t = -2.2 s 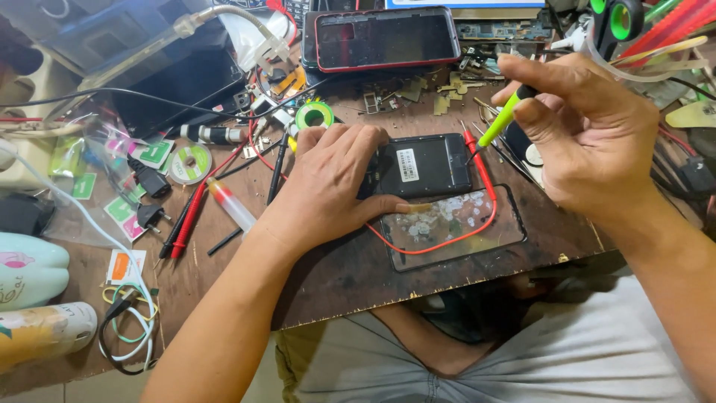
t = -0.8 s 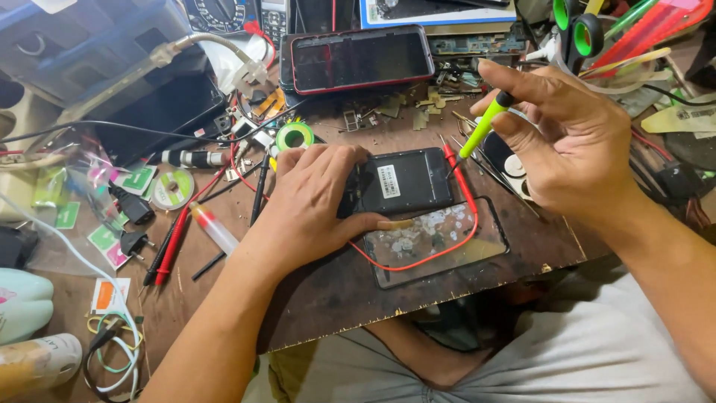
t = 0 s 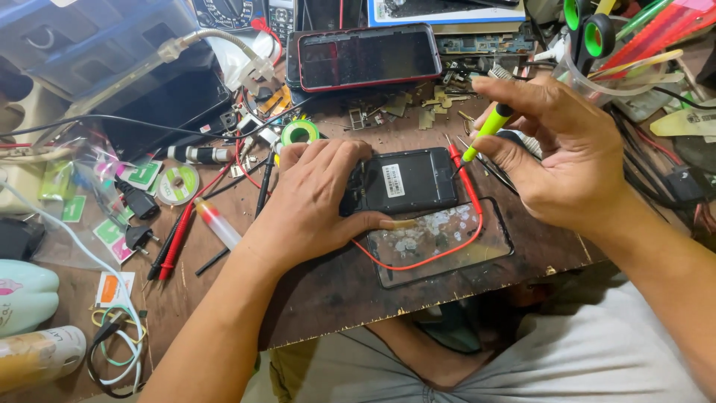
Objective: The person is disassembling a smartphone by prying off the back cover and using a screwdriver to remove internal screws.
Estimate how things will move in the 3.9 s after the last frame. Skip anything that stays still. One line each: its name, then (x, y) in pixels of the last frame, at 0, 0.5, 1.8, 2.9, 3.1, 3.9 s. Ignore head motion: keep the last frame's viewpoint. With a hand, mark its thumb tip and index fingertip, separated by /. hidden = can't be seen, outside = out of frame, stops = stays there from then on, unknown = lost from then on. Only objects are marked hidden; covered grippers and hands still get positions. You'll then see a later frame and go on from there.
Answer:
neon green precision screwdriver: (483, 134) (483, 103) (442, 106) (490, 121) (480, 126) (473, 133)
right hand: (475, 140)/(485, 87) (478, 105)/(515, 67) (438, 108)/(457, 86) (481, 121)/(532, 72) (471, 131)/(515, 84) (466, 133)/(511, 92)

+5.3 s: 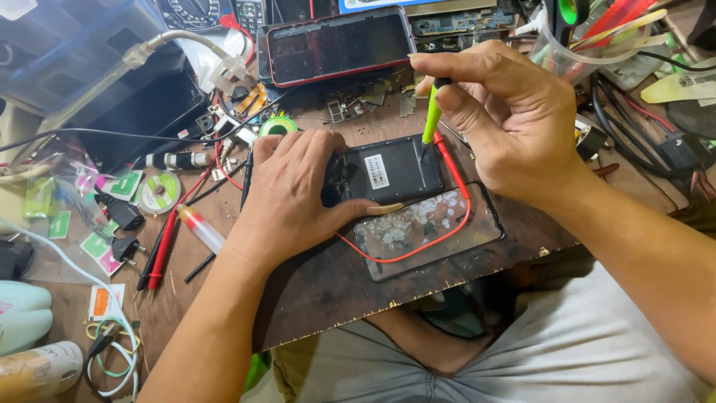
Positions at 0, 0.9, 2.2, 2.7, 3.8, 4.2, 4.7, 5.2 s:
left hand: (381, 210)/(339, 157) (382, 219)/(335, 161) (382, 224)/(337, 163) (376, 210)/(339, 160) stops
right hand: (436, 92)/(424, 62) (441, 95)/(435, 66) (436, 105)/(426, 63) (425, 121)/(428, 74) (435, 96)/(423, 65) (447, 90)/(430, 55) (426, 120)/(427, 74) (440, 96)/(422, 56)

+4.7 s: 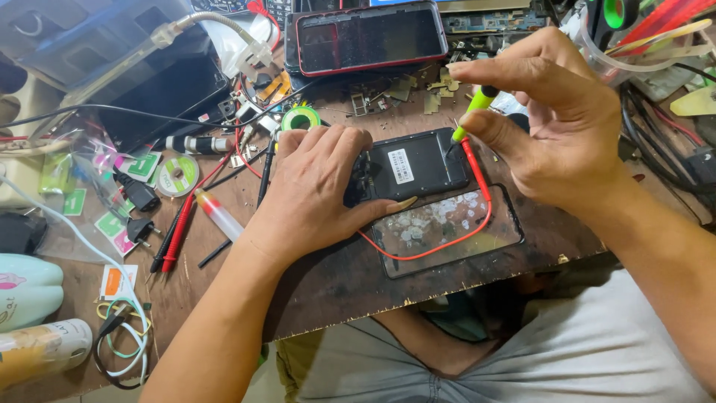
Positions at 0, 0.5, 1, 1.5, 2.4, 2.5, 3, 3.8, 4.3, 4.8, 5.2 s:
neon green precision screwdriver: (470, 116) (468, 112) (469, 110) (483, 98) (489, 90) (488, 85) (462, 82) (448, 87) (447, 90) (436, 94) (437, 92)
left hand: (400, 206)/(363, 155) (400, 206)/(363, 154) (399, 205)/(365, 152) (399, 206)/(364, 154) (398, 207)/(364, 152) (399, 211)/(365, 152) (407, 216)/(365, 149) (413, 229)/(377, 153) (408, 216)/(369, 147) stops
right hand: (462, 117)/(467, 70) (480, 92)/(465, 50) (454, 107)/(464, 63) (472, 93)/(490, 38) (479, 84)/(506, 31) (480, 72)/(519, 23) (455, 65)/(498, 42) (439, 73)/(478, 52) (436, 77)/(474, 54) (422, 83)/(460, 63) (423, 83)/(462, 63)

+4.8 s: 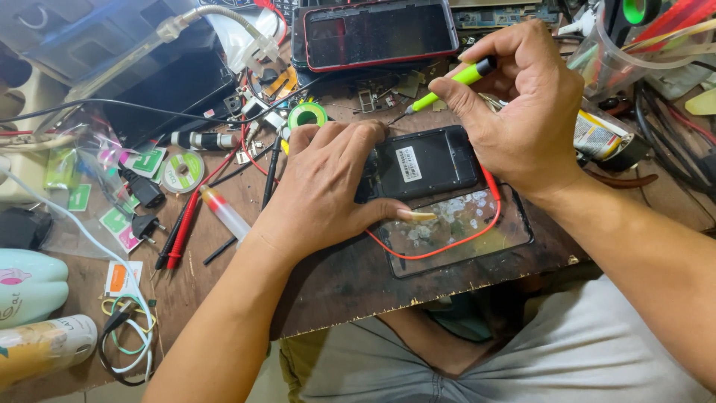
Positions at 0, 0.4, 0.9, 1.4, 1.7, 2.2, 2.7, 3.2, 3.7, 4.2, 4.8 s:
neon green precision screwdriver: (446, 90) (447, 88) (452, 83) (453, 86) (455, 87) (476, 78) (529, 78) (493, 128) (493, 130) (493, 129) (489, 134)
left hand: (416, 217)/(378, 143) (416, 217)/(377, 146) (412, 205)/(381, 131) (425, 202)/(395, 113) (422, 196)/(390, 121) (420, 194)/(395, 122) (411, 214)/(378, 132) (405, 210)/(373, 145) stops
right hand: (432, 79)/(472, 58) (433, 79)/(474, 58) (445, 71)/(486, 47) (441, 79)/(480, 49) (445, 80)/(488, 44) (461, 66)/(518, 31) (515, 63)/(598, 15) (479, 129)/(535, 78) (473, 124)/(531, 77) (473, 125)/(532, 79) (465, 138)/(529, 87)

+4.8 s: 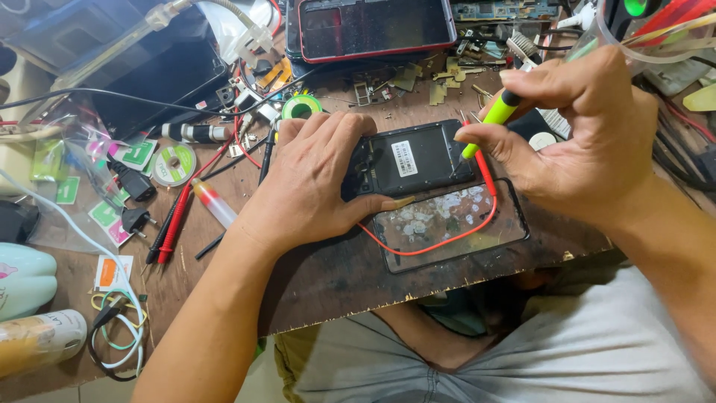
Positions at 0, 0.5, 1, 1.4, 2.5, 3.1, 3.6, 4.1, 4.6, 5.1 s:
neon green precision screwdriver: (487, 128) (484, 132) (485, 130) (484, 130) (485, 126) (482, 136) (496, 139) (550, 154) (507, 132) (494, 125)
left hand: (401, 205)/(367, 142) (399, 206)/(366, 141) (393, 215)/(362, 136) (395, 209)/(362, 138) (397, 208)/(363, 140) (396, 205)/(359, 140) (383, 206)/(346, 149) (399, 203)/(363, 144) (391, 196)/(357, 136) (385, 198)/(351, 141)
right hand: (462, 132)/(528, 80) (491, 133)/(517, 98) (496, 107)/(493, 76) (497, 104)/(487, 85) (500, 103)/(485, 69) (491, 121)/(501, 101) (515, 135)/(517, 104) (583, 158)/(598, 119) (522, 117)/(532, 84) (505, 114)/(496, 74)

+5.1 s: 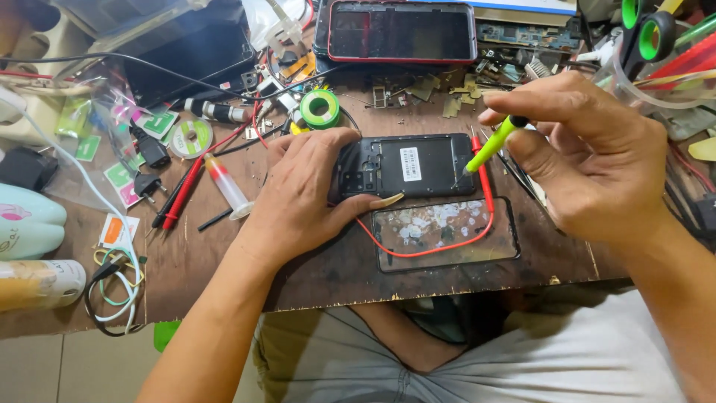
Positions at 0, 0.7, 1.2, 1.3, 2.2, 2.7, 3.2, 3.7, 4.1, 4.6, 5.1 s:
neon green precision screwdriver: (491, 147) (486, 158) (487, 145) (488, 146) (512, 117) (517, 88) (503, 91) (483, 95) (477, 94) (480, 89) (487, 85)
right hand: (503, 138)/(499, 99) (490, 173)/(488, 123) (493, 140)/(495, 90) (484, 155)/(490, 99) (502, 120)/(530, 55) (508, 88)/(546, 35) (493, 91)/(522, 40) (455, 93)/(480, 45) (478, 75)/(466, 45) (479, 61)/(481, 27) (484, 94)/(482, 33)

